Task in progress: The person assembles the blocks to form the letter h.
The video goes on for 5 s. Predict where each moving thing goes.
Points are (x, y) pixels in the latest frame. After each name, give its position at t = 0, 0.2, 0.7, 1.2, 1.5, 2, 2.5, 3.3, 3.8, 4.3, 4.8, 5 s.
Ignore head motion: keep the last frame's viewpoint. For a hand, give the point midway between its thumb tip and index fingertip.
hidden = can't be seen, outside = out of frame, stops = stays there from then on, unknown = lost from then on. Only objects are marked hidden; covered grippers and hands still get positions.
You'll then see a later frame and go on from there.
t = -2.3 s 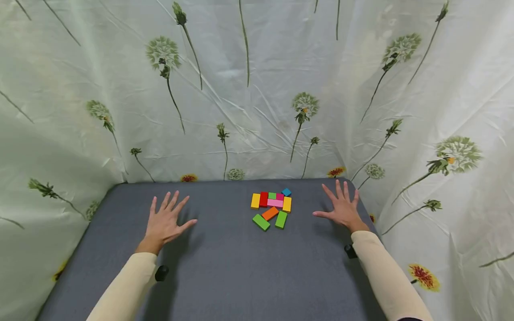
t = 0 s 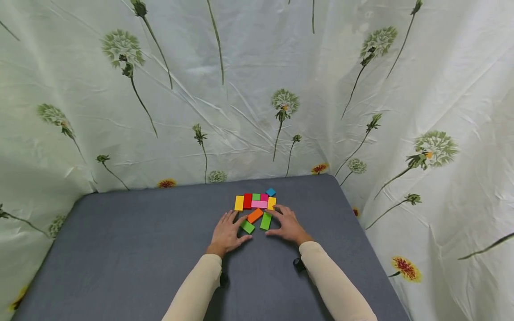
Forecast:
green rectangular block: (247, 226) (247, 226) (248, 227) (247, 226) (247, 227) (232, 236) (194, 244) (176, 259) stops
left hand: (246, 228) (247, 228) (246, 228) (246, 229) (246, 230) (230, 237) (193, 249) (174, 267) stops

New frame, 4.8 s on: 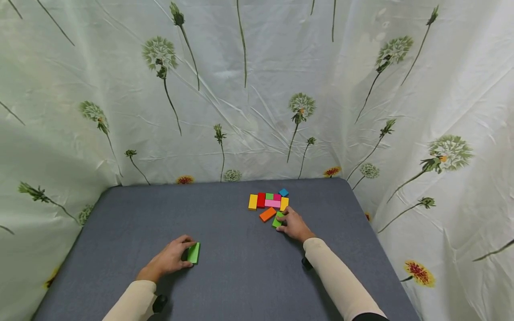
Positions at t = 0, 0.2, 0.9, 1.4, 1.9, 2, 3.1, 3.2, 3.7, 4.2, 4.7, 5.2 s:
green rectangular block: (278, 219) (278, 219) (278, 219) (277, 219) (278, 219) (279, 220) (221, 214) (215, 216) (197, 223) (197, 229) (196, 232) (196, 233)
right hand: (275, 225) (274, 225) (275, 224) (275, 222) (276, 222) (277, 221) (219, 216) (212, 219) (194, 226) (193, 232) stops

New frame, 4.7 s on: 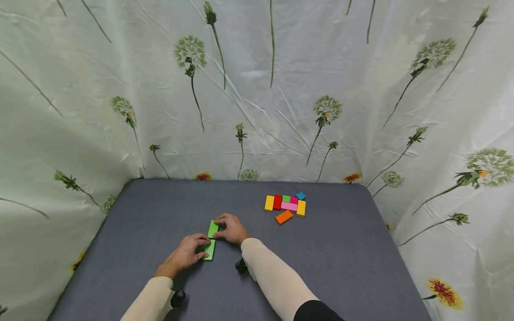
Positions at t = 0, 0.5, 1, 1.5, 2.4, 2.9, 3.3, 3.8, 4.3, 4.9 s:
right hand: (210, 231) (209, 230) (209, 230) (209, 229) (287, 207) (299, 209) (301, 209) (301, 211) (303, 211) (300, 202)

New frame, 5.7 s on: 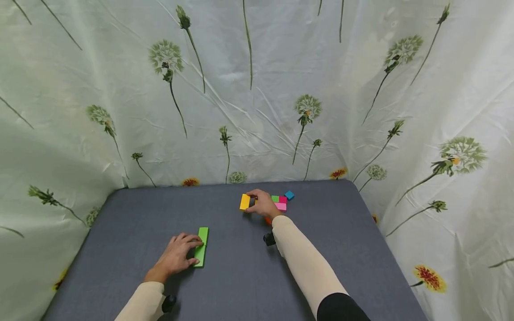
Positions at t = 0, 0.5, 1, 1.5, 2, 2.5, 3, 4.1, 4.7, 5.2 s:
yellow rectangular block: (245, 202) (223, 205) (211, 208) (205, 215) stops
right hand: (243, 203) (221, 207) (208, 210) (203, 218) (202, 221) (202, 218) (202, 218) (261, 217) (268, 220) (271, 220)

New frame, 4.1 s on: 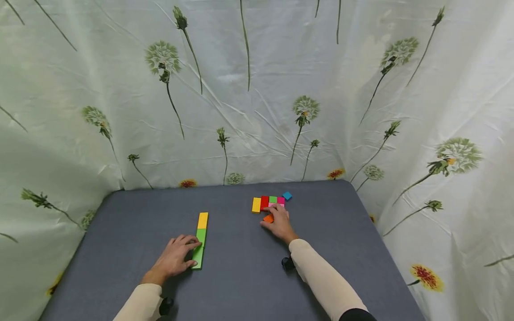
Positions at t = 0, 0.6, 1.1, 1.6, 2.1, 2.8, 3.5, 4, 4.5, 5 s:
orange rectangular block: (268, 218) (271, 219) (273, 220) (274, 221) (274, 220) (269, 218) (236, 203) (217, 200) (206, 203) (205, 205)
right hand: (259, 218) (267, 221) (269, 221) (271, 222) (272, 221) (268, 220) (234, 205) (215, 201) (203, 204) (202, 206)

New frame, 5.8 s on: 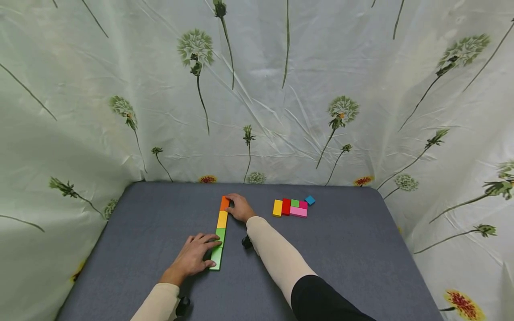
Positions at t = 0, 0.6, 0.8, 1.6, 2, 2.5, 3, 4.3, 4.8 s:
yellow rectangular block: (278, 208) (278, 208) (278, 208) (278, 208) (278, 207) (278, 207) (277, 207) (277, 240) (274, 254)
right hand: (221, 203) (226, 202) (231, 203) (268, 209) (275, 208) (275, 208) (274, 208) (273, 242) (270, 256)

